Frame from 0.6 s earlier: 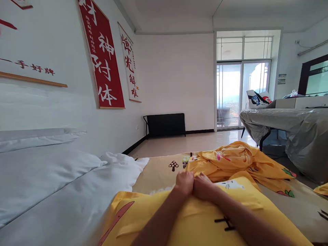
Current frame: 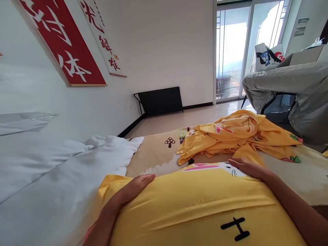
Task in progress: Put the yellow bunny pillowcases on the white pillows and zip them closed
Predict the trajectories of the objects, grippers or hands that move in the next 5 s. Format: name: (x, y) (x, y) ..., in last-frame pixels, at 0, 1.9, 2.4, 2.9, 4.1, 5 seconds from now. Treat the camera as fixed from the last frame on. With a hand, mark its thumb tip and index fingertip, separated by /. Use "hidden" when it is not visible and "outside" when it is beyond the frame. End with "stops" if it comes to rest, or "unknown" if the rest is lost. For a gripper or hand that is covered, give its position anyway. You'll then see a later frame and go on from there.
pillow in yellow bunny pillowcase: (197, 208) outside outside outside (200, 216) (201, 196)
left hand: (156, 174)/(156, 187) outside (114, 235)/(121, 215) (88, 241)/outside (192, 169)/(187, 173) (144, 174)/(140, 182)

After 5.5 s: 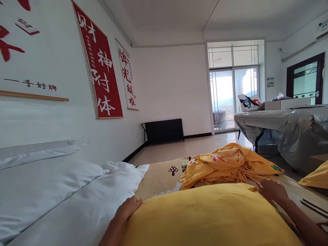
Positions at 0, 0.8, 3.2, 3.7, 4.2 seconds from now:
pillow in yellow bunny pillowcase: (205, 219) (206, 237) hidden hidden outside
left hand: (140, 198)/(139, 207) (161, 222)/(165, 207) unknown
right hand: (256, 181)/(260, 188) (233, 201)/(229, 192) unknown

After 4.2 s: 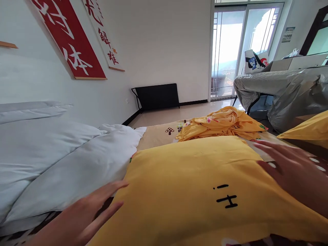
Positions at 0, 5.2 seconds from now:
left hand: (128, 190)/(130, 177) (164, 120)/(176, 114)

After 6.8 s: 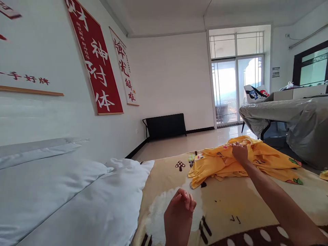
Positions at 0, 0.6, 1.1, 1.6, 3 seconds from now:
yellow bunny pillowcase: (236, 152) (221, 221) (217, 225) (236, 236) outside
left hand: (183, 194)/(185, 200) outside (184, 208)/(173, 226) (197, 210)/(192, 204) (157, 207)/(150, 208)
right hand: (234, 145)/(231, 146) (230, 244)/outside (259, 190)/(271, 202) (263, 187)/(261, 189) (261, 189)/(263, 198)

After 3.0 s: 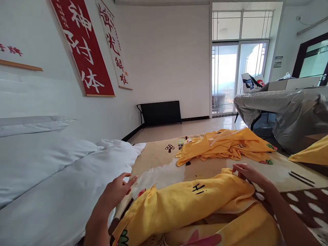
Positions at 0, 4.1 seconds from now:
yellow bunny pillowcase: (197, 212) (206, 191)
left hand: (137, 178)/(132, 179) (135, 146)/(136, 147)
right hand: (232, 167)/(233, 175) (262, 129)/(261, 132)

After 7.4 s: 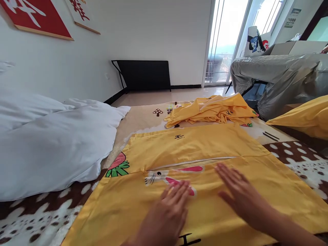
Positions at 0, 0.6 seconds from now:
left hand: (179, 207)/(189, 188) (192, 229)/(201, 203)
right hand: (225, 194)/(220, 170) (211, 195)/(198, 182)

